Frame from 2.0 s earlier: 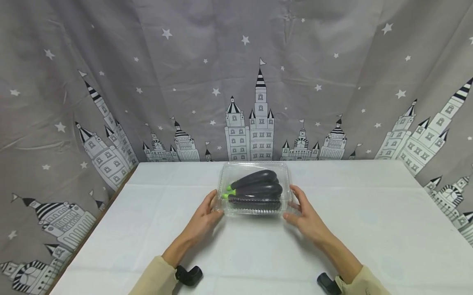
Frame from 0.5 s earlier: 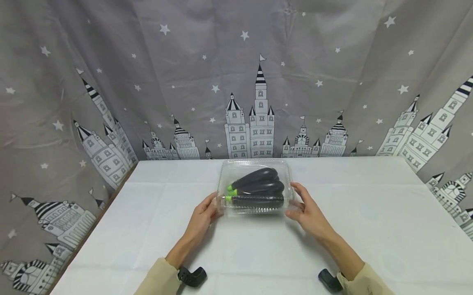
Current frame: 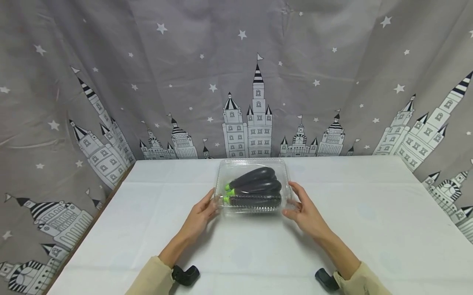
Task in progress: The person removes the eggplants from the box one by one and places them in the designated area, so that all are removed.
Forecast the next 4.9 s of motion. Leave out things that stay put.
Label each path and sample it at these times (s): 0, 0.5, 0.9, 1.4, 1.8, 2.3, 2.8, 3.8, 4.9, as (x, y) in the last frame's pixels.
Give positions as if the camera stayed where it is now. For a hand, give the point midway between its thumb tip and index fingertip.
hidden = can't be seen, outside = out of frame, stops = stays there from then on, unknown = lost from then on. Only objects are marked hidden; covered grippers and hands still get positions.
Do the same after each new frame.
right hand: (276, 195) (278, 194) (280, 194) (278, 197) (276, 200) (277, 202) (280, 197) (256, 182) (241, 175)

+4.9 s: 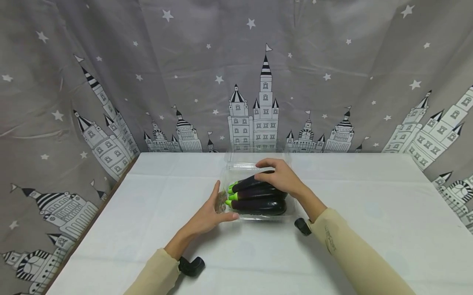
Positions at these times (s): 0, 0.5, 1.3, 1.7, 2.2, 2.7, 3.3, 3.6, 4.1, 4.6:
dark eggplant with green stem: (255, 180) (254, 179) (254, 179) (254, 180) (255, 175) (262, 168) (270, 169) (276, 166) (283, 168) (294, 171)
right hand: (246, 171) (248, 175) (249, 177) (250, 176) (251, 174) (256, 168) (263, 169) (269, 166) (275, 170) (286, 168)

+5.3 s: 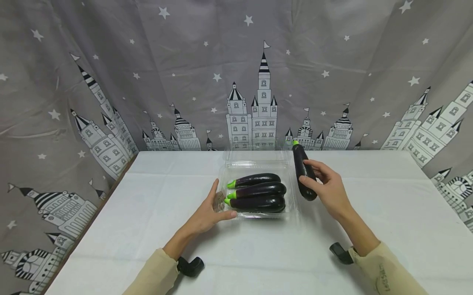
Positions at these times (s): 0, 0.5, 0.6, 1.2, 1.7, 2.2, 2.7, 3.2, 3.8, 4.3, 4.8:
dark eggplant with green stem: (304, 171) (311, 179) (312, 182) (314, 196) (314, 203) (311, 208) (312, 206) (310, 205) (304, 202) stops
right hand: (293, 169) (300, 175) (300, 177) (299, 189) (297, 194) stops

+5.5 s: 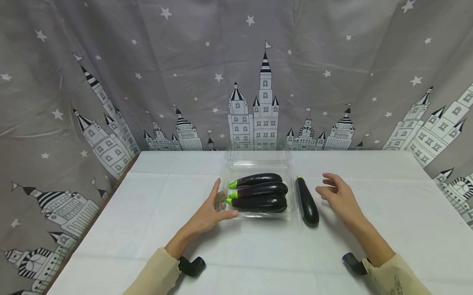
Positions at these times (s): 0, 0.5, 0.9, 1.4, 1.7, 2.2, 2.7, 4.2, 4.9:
purple eggplant with green stem: (259, 189) (259, 189) (259, 189) (259, 189) (259, 189) (259, 189) (258, 189) (260, 183) (267, 176)
right hand: (310, 179) (304, 179) (294, 178) (270, 178) (253, 178) (244, 177) (242, 183) (245, 183) (254, 174)

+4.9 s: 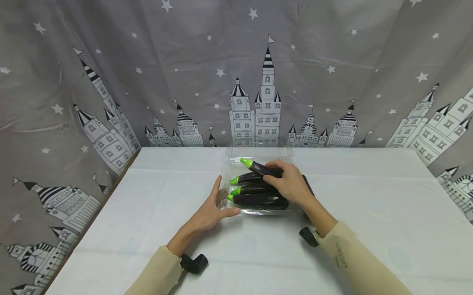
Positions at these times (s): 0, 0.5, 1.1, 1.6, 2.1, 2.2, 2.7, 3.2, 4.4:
purple eggplant with green stem: (269, 173) (277, 169) (287, 167) (292, 163) (294, 166) (295, 166) (309, 174) (326, 187) (323, 202)
right hand: (256, 171) (265, 164) (277, 157) (284, 152) (286, 157) (287, 158) (301, 162) (316, 173) (310, 188)

